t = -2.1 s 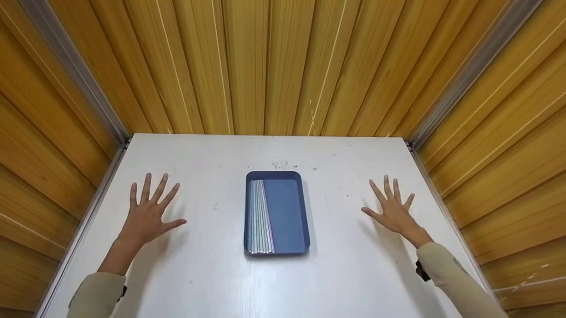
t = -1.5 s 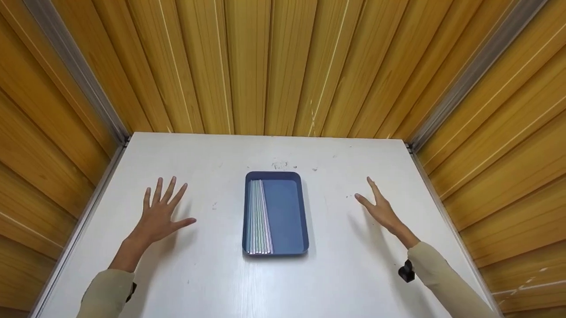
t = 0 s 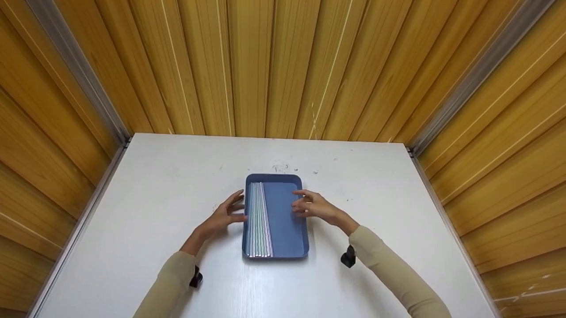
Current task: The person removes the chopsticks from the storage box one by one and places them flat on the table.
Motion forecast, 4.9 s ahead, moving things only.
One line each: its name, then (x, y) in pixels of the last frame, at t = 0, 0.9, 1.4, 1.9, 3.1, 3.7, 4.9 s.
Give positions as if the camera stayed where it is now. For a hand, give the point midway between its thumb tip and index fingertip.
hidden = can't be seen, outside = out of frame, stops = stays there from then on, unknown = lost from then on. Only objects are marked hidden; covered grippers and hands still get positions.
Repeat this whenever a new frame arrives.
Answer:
pale purple chopstick: (267, 219) (267, 219) (269, 218) (270, 219) (295, 207) (313, 206) (316, 216)
right hand: (299, 203) (271, 212) (272, 213) (273, 211) (298, 200) (317, 198) (319, 209)

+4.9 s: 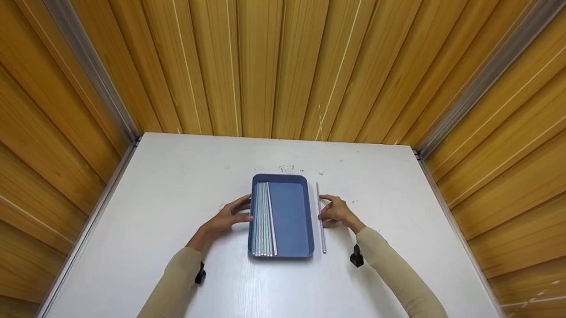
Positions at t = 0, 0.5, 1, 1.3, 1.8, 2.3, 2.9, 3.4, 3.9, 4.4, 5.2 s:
right hand: (324, 210) (323, 210) (331, 206) (328, 202) (313, 197) (298, 198) (284, 214) (277, 213) (276, 215) (278, 211) (286, 214)

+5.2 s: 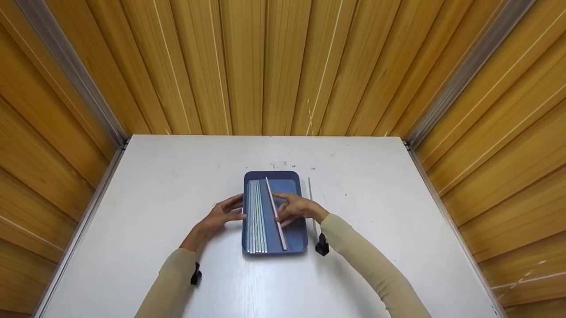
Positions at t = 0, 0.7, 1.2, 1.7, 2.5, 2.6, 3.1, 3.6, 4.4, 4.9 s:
pale pink chopstick: (276, 213) (285, 210) (292, 206) (302, 202) (317, 200) (319, 199) (322, 201) (326, 208) stops
right hand: (279, 209) (289, 207) (295, 199) (306, 193) (326, 191) (327, 191) (328, 198) (330, 204) (326, 208) (327, 202)

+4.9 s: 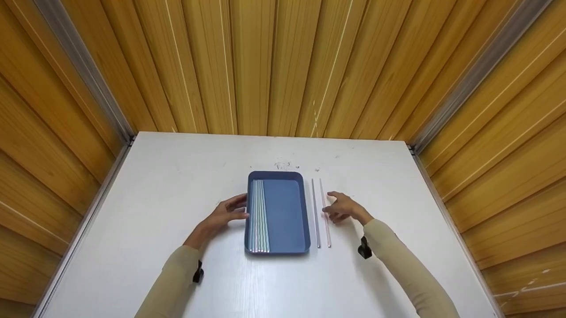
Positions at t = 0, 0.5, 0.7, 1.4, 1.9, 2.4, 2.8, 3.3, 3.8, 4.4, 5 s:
pale blue chopstick: (265, 216) (265, 216) (265, 216) (265, 215) (269, 215) (269, 213) (273, 216) (281, 208) (295, 206) (310, 205) (324, 202)
right hand: (330, 204) (305, 193) (290, 197) (269, 212) (271, 215) (272, 212) (277, 213) (285, 206) (299, 204) (315, 203) (329, 200)

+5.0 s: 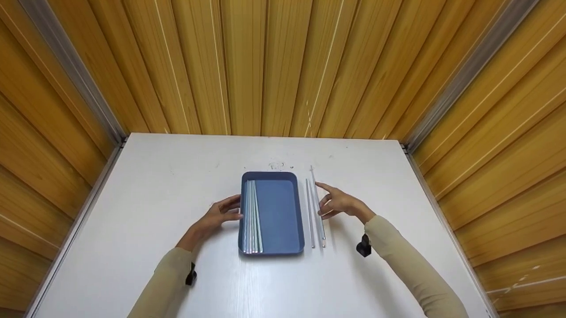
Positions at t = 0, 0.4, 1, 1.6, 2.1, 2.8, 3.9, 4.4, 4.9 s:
pale blue chopstick: (317, 202) (323, 204) (332, 210) (329, 213) stops
right hand: (323, 200) (329, 202) (338, 208) (334, 212) (334, 212) (304, 202) (264, 207) stops

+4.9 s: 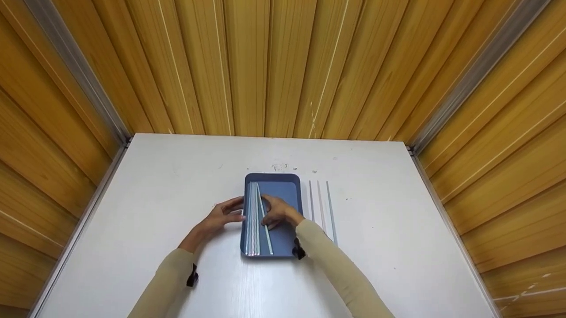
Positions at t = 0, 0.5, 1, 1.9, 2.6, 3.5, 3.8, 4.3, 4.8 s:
pale green chopstick: (264, 218) (266, 217) (270, 214) (293, 208) (332, 207) (342, 216) stops
right hand: (266, 212) (269, 210) (274, 207) (297, 201) (336, 201) (346, 211) (346, 213) (352, 210) (337, 202)

